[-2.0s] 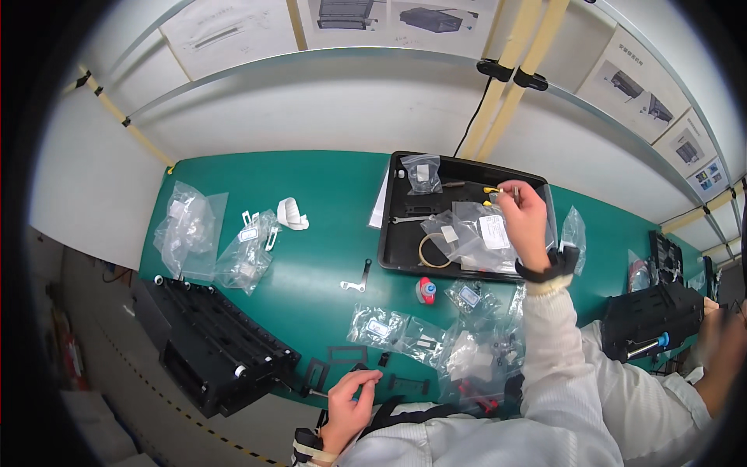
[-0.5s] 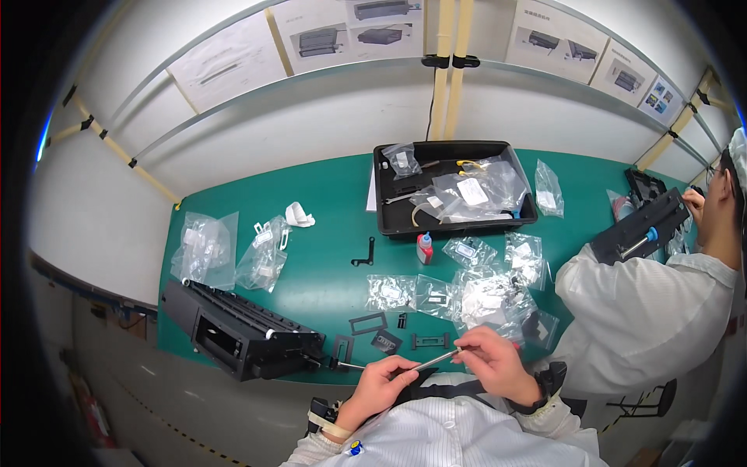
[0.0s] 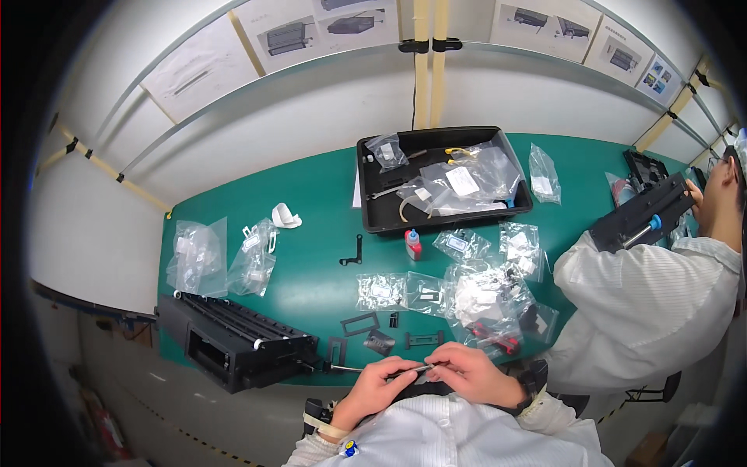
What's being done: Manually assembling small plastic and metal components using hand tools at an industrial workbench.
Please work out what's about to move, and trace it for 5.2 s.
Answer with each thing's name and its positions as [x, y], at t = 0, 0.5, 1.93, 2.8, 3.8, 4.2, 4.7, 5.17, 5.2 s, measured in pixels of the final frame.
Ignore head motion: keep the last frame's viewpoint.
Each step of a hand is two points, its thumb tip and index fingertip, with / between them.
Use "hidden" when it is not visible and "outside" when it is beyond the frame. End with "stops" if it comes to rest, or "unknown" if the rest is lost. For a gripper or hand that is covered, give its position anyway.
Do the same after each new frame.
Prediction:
steel rod with bolt head: [423, 368] [421, 365] [416, 354] [411, 376] [420, 393] [426, 388] [421, 385] [429, 388] [428, 388]
left hand: [413, 375]/[419, 365] [409, 368]/[415, 367] [414, 363]/[412, 358] [411, 383]/[409, 376] [421, 398]/[419, 388] [418, 397]/[417, 390] [417, 393]/[416, 385] [422, 397]/[423, 390] [422, 396]/[422, 390]
right hand: [439, 369]/[431, 361] [433, 371]/[426, 358] [428, 350]/[421, 327] [428, 379]/[433, 370] [428, 391]/[440, 392] [434, 394]/[440, 383] stops

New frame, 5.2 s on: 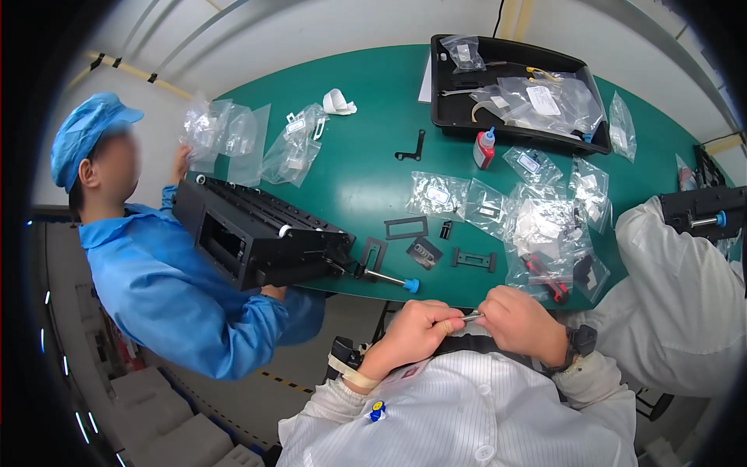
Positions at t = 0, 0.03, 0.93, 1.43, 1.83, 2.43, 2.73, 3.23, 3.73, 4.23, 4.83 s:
steel rod with bolt head: [470, 316] [470, 316] [459, 308] [465, 313] [463, 305] [472, 287] [477, 270] [459, 282] [480, 261] [461, 285] [409, 266]
left hand: [461, 326]/[461, 318] [460, 325]/[461, 318] [454, 314]/[453, 306] [459, 318]/[458, 311] [458, 311]/[455, 304] [468, 296]/[462, 283] [473, 284]/[465, 274] [411, 305]/[419, 302] [263, 286]/[268, 288] [396, 303]/[400, 295] [419, 269]/[429, 263]
right hand: [478, 323]/[489, 316] [477, 322]/[488, 316] [471, 309]/[480, 315] [475, 318]/[482, 312] [475, 307]/[484, 307] [484, 280]/[487, 287] [488, 264]/[490, 270] [470, 256]/[469, 251] [473, 267]/[472, 256] [452, 291]/[451, 277] [575, 153]/[576, 152]

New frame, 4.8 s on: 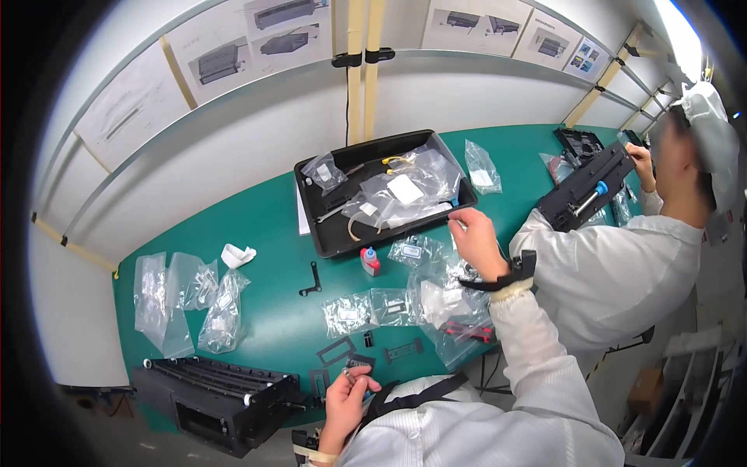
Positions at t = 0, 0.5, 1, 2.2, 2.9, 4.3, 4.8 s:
steel rod with bolt head: [354, 379] [350, 374] [355, 376] [402, 384] [413, 377] [417, 379] [418, 385]
blue plastic knob: [454, 202] [450, 206] [445, 211] [445, 373] [445, 362] [445, 364] [446, 371]
left hand: [363, 379]/[369, 370] [353, 376]/[358, 367] [358, 379]/[354, 372] [402, 388]/[397, 379] [414, 379]/[411, 364] [426, 382]/[425, 376] [428, 388]/[426, 380]
right hand: [447, 223]/[448, 220] [445, 199]/[446, 199] [443, 219]/[440, 206] [448, 376]/[443, 359] [450, 370]/[441, 350] [448, 372]/[439, 356] [452, 378]/[444, 362]

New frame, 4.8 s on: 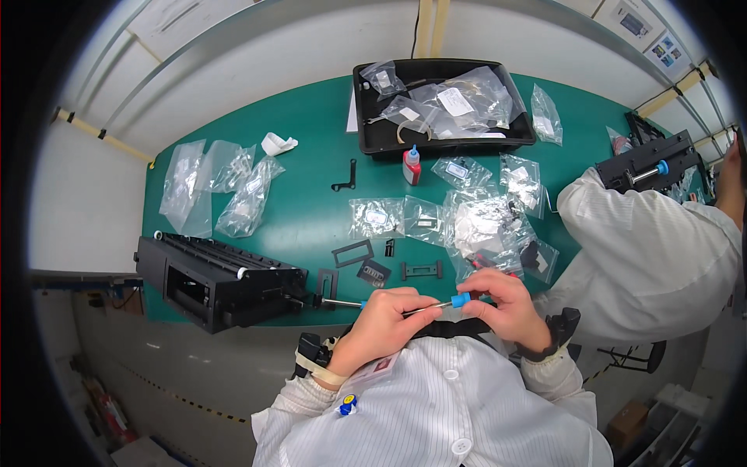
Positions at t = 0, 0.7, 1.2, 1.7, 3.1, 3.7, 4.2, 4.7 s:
right hand: [465, 310]/[461, 288] [464, 315]/[461, 293] [462, 305]/[463, 291] [470, 318]/[466, 302] [467, 311]/[464, 311] [475, 320]/[468, 297] stops

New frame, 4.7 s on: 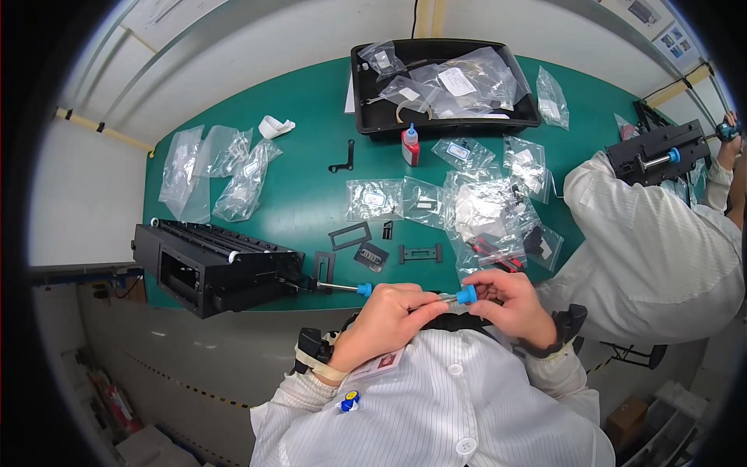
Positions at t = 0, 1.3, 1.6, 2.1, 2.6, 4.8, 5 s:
steel rod with bolt head: [437, 300] [438, 304] [439, 303] [441, 303] [447, 289] [431, 282] [445, 290]
blue plastic knob: [467, 295] [468, 301] [470, 297] [471, 298] [474, 283] [476, 284] [491, 293]
metal locking pliers: hidden hidden hidden hidden [162, 296] [291, 395] [352, 356]
left hand: [441, 310]/[440, 302] [444, 312]/[443, 305] [443, 311]/[443, 304] [446, 312]/[444, 304] [431, 297]/[429, 274] [295, 408]/[295, 377] [365, 379]/[361, 346]
right hand: [469, 306]/[465, 283] [471, 307]/[468, 301] [474, 305]/[467, 274] [475, 305]/[467, 290] [466, 292]/[465, 283] [451, 294]/[450, 288] [467, 301]/[466, 293]

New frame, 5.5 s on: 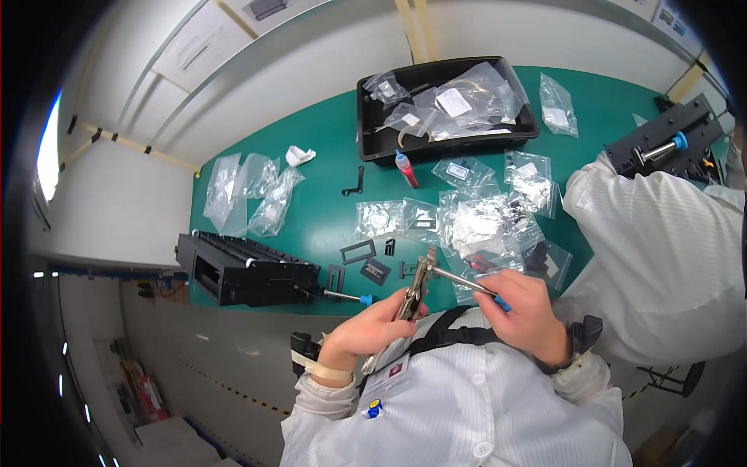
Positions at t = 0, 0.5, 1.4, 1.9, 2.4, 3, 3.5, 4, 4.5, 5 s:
steel rod with bolt head: [461, 280] [446, 269] [430, 273] [431, 274] [427, 274] [429, 275] [432, 272] [436, 270] [444, 272] [455, 270]
blue plastic knob: [501, 302] [479, 301] [464, 305] [465, 305] [462, 303] [468, 294] [466, 292] [465, 291] [471, 294] [480, 289]
metal locking pliers: [416, 292] [401, 283] [379, 281] [380, 279] [379, 280] [379, 280] [387, 274] [398, 270] [406, 272] [410, 269]
left hand: [415, 328]/[427, 295] [404, 319]/[415, 290] [400, 312]/[403, 287] [397, 311]/[402, 284] [403, 299]/[405, 287] [397, 291]/[394, 282] [396, 282]/[392, 274] [401, 283]/[397, 272] [410, 286]/[405, 279] [416, 282]/[410, 273]
right hand: [479, 296]/[484, 288] [462, 290]/[467, 281] [445, 292]/[450, 284] [447, 294]/[452, 285] [443, 292]/[448, 282] [443, 292]/[455, 288] [449, 285]/[470, 290] [449, 283]/[470, 290] [449, 290]/[474, 290] [462, 284]/[480, 282]

